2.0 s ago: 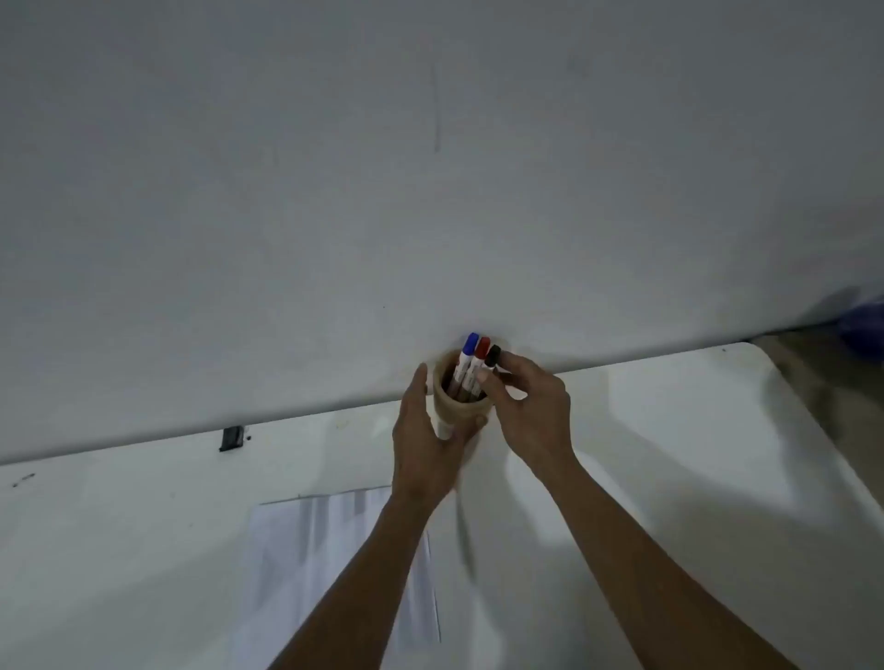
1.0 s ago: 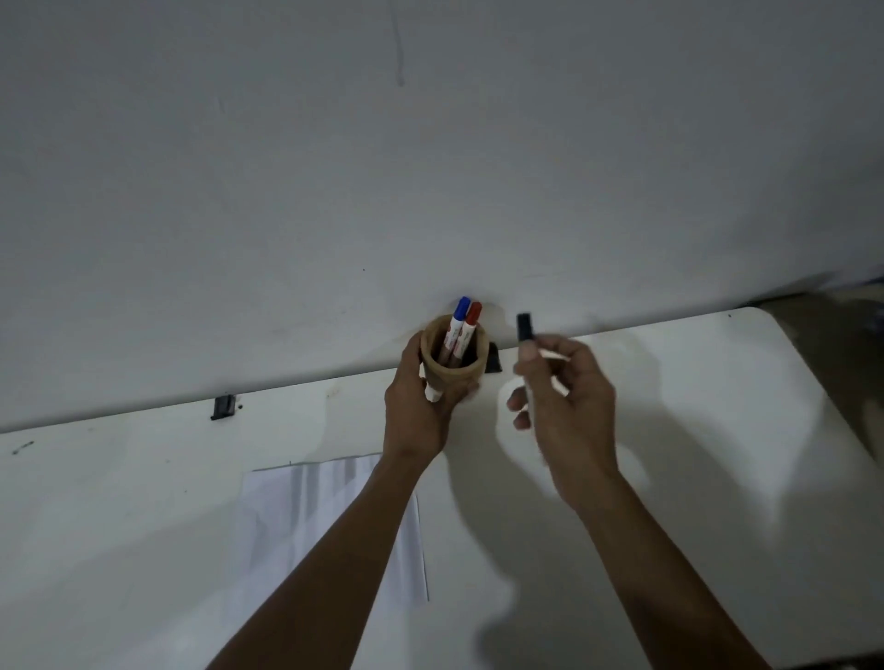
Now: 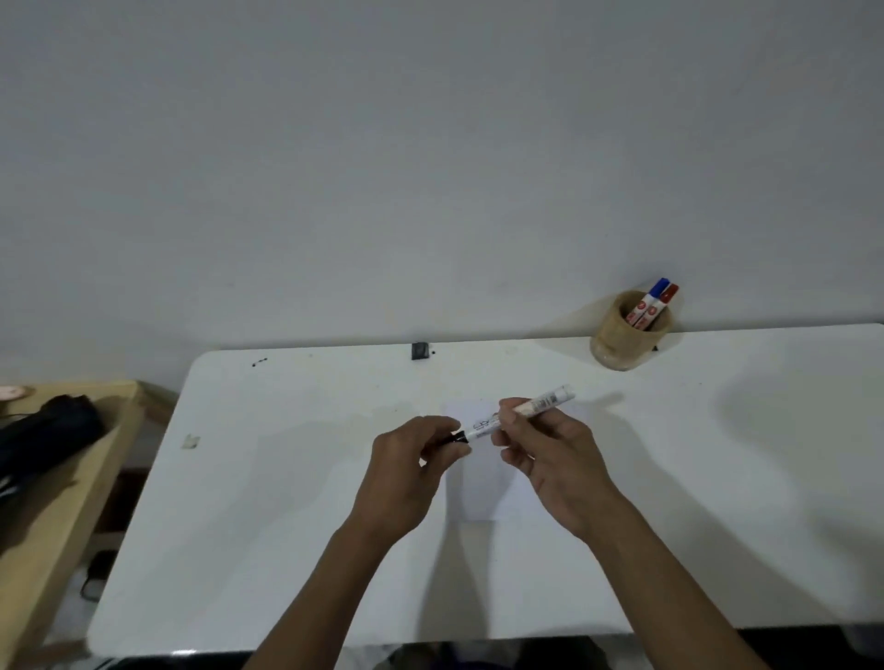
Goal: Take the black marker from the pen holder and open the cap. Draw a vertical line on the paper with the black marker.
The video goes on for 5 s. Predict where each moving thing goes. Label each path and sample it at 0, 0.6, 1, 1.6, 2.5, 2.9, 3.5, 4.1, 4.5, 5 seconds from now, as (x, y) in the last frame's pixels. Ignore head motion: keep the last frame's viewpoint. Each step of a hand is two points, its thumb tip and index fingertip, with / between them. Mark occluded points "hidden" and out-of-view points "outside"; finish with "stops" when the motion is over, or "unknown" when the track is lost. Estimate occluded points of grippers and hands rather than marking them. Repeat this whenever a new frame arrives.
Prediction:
black marker: (508, 416) (530, 399) (534, 415) (533, 413) (494, 406) (495, 406) (493, 399) (509, 383) (514, 410) (504, 401)
black marker cap: (454, 438) (395, 400) (399, 391) (400, 387) (400, 387) (400, 387) (400, 387) (400, 387) (403, 394) (428, 393)
left hand: (462, 443)/(461, 436) (396, 402)/(399, 396) (398, 394)/(395, 396) (460, 463)/(451, 429) (451, 462)/(443, 429) (452, 462)/(443, 429) (447, 456)/(439, 421) (427, 442)/(418, 416) (402, 395)/(401, 387) (420, 390)/(433, 388)
right hand: (506, 417)/(499, 410) (514, 396)/(512, 399) (514, 414)/(518, 412) (498, 409)/(508, 404) (462, 404)/(474, 405) (463, 404)/(475, 408) (459, 400)/(471, 403) (476, 387)/(484, 377) (482, 411)/(489, 402) (467, 390)/(478, 393)

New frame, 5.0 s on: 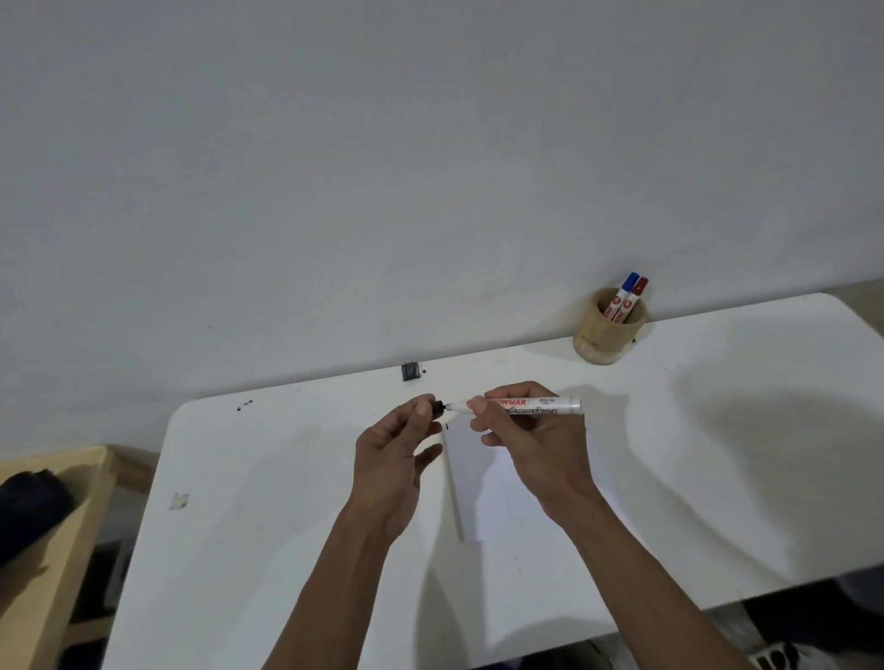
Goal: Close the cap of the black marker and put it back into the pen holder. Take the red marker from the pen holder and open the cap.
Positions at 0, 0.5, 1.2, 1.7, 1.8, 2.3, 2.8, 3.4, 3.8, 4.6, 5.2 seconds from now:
black marker: (514, 406) (544, 418) (628, 354) (689, 272) (679, 275) (635, 305) stops
black marker cap: (437, 409) (482, 427) (634, 308) (719, 241) (705, 242) (647, 288) stops
red marker: (630, 301) (630, 301) (630, 301) (630, 301) (630, 301) (630, 301) (625, 304) (755, 286) (634, 361) (566, 419) (580, 387)
red marker cap: (641, 286) (641, 286) (641, 286) (641, 286) (641, 286) (641, 286) (633, 277) (625, 314) (618, 346) (505, 423) (417, 418)
left hand: (428, 407)/(439, 403) (478, 428)/(486, 427) (624, 336)/(624, 341) (645, 336)/(585, 295) (649, 332)/(593, 296) (646, 330)/(612, 299) (639, 334)/(605, 301) (637, 340)/(588, 302) (611, 349)/(616, 326) (510, 433)/(506, 417) (425, 418)/(420, 417)
right hand: (477, 400)/(487, 401) (513, 415)/(510, 421) (626, 370)/(633, 350) (687, 267)/(729, 223) (674, 269)/(715, 224) (633, 293)/(644, 280) (632, 282)/(635, 285) (762, 225)/(761, 228) (634, 364)/(637, 352) (563, 419)/(548, 411) (563, 380)/(553, 385)

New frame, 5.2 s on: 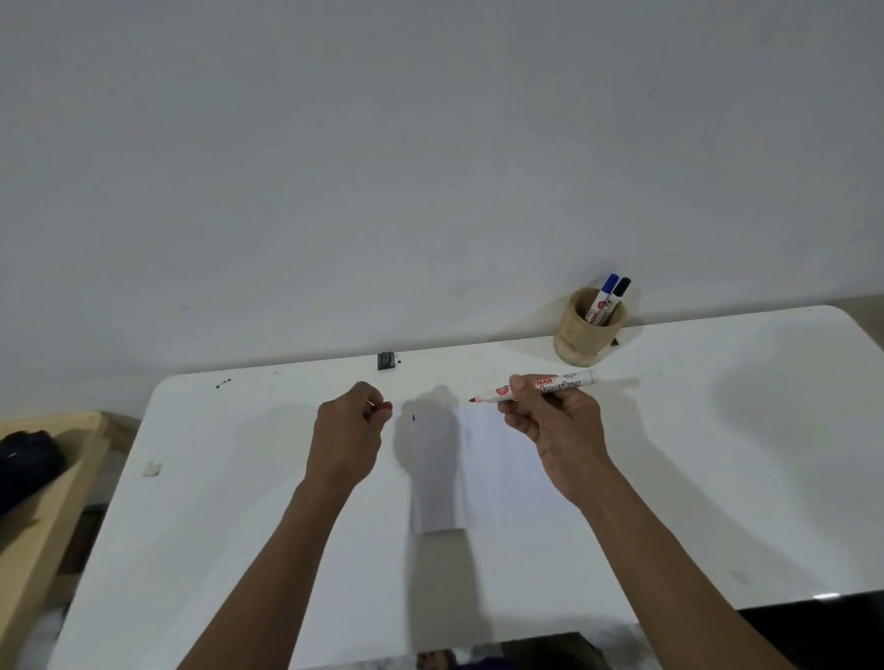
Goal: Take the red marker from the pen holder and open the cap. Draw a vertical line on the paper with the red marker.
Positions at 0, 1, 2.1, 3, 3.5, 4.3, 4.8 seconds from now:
red marker: (535, 388) (499, 408) (461, 408) (461, 409) (465, 399) (500, 402) (483, 424)
red marker cap: (376, 407) (376, 397) (376, 397) (376, 397) (376, 397) (393, 405) (409, 412)
left hand: (383, 408)/(379, 407) (403, 442)/(393, 416) (414, 468)/(410, 434) (415, 468)/(408, 435) (415, 468)/(408, 435) (384, 391)/(389, 395) (402, 411)/(420, 410)
right hand: (516, 380)/(507, 385) (464, 405)/(472, 400) (429, 409)/(444, 413) (424, 414)/(443, 418) (432, 404)/(443, 405) (462, 406)/(469, 398) (438, 416)/(449, 418)

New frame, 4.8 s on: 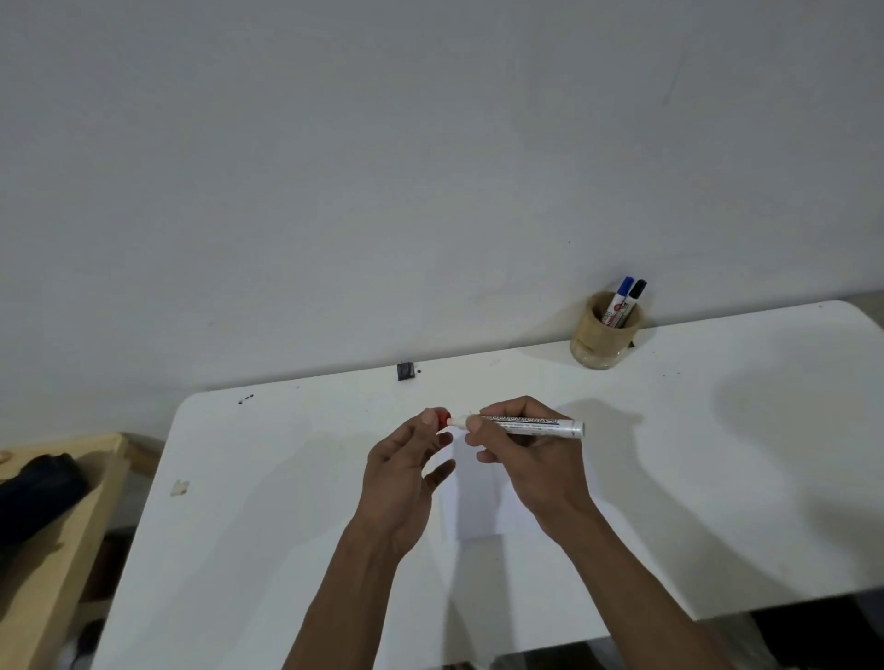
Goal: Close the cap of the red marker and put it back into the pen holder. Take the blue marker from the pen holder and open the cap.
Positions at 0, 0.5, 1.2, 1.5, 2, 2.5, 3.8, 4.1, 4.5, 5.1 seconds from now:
red marker: (517, 426) (520, 462) (528, 449) (560, 411) (708, 275) (641, 302) (627, 305) stops
red marker cap: (442, 417) (443, 451) (460, 440) (510, 387) (737, 249) (652, 285) (637, 290) stops
blue marker: (617, 301) (617, 301) (617, 301) (617, 301) (617, 301) (617, 301) (675, 279) (686, 281) (619, 363) (514, 483)
blue marker cap: (626, 286) (626, 286) (626, 286) (626, 286) (626, 286) (626, 286) (715, 269) (655, 312) (566, 377) (451, 508)
left hand: (435, 417)/(452, 415) (436, 455)/(454, 450) (450, 436)/(466, 437) (505, 378)/(515, 381) (632, 333)/(585, 303) (641, 337)/(613, 303) (639, 342)/(606, 303) (614, 349)/(574, 319) (525, 396)/(531, 374) (451, 516)/(458, 514)
right hand: (472, 419)/(483, 421) (471, 452)/(483, 454) (489, 439)/(502, 426) (553, 425)/(567, 415) (691, 283)/(751, 231) (640, 297)/(652, 279) (697, 260)/(705, 268) (711, 316)/(714, 299) (586, 370)/(588, 362) (484, 484)/(479, 491)

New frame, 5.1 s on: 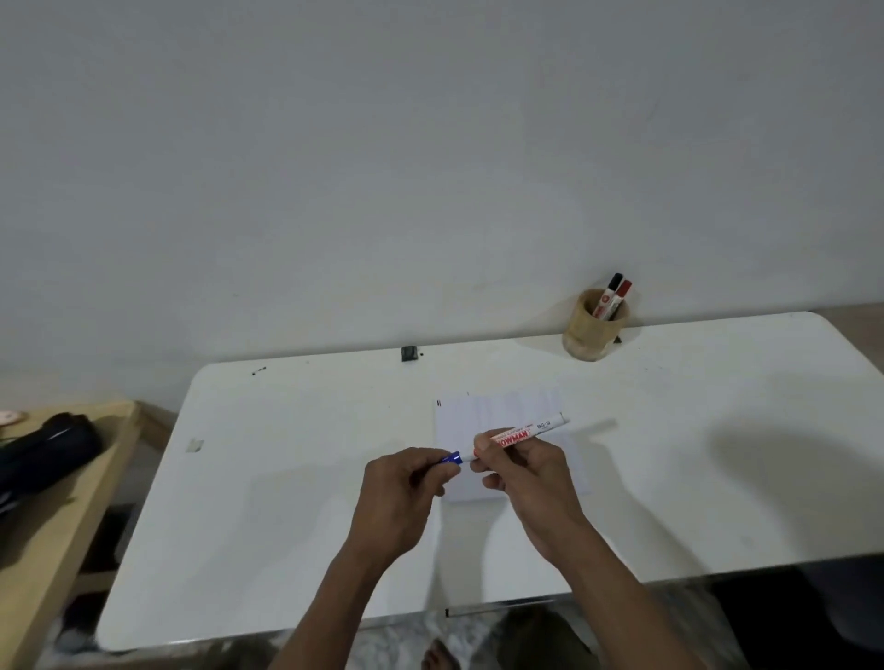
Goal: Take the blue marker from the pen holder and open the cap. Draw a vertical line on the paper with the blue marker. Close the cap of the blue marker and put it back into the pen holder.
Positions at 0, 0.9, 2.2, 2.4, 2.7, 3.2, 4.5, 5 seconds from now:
blue marker: (507, 439) (518, 374) (483, 392) (483, 393) (483, 394) (483, 395) (500, 364) (483, 386)
blue marker cap: (450, 459) (399, 388) (402, 385) (402, 385) (402, 385) (402, 385) (427, 376) (424, 391)
left hand: (450, 467)/(456, 465) (395, 390)/(396, 389) (444, 446)/(437, 425) (444, 446)/(437, 425) (445, 448)/(437, 426) (444, 448)/(437, 425) (423, 376)/(423, 373) (420, 394)/(426, 388)
right hand: (481, 438)/(475, 444) (494, 372)/(491, 378) (453, 394)/(469, 400) (452, 393)/(468, 400) (451, 395)/(467, 400) (451, 400)/(468, 402) (471, 359)/(479, 361) (449, 379)/(456, 385)

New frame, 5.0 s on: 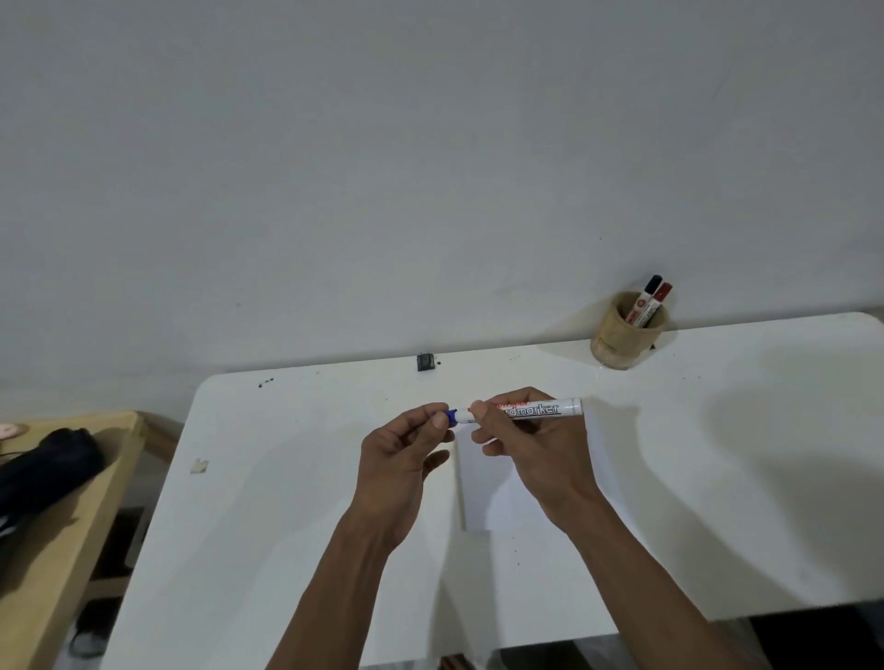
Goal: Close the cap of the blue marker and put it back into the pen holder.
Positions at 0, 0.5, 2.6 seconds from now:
blue marker: (515, 412) (526, 432) (655, 312)
blue marker cap: (449, 417) (462, 434) (666, 298)
left hand: (444, 421)/(451, 412) (455, 432)/(467, 435) (653, 340)/(623, 307)
right hand: (478, 405)/(486, 411) (485, 427)/(493, 432) (655, 306)/(668, 292)

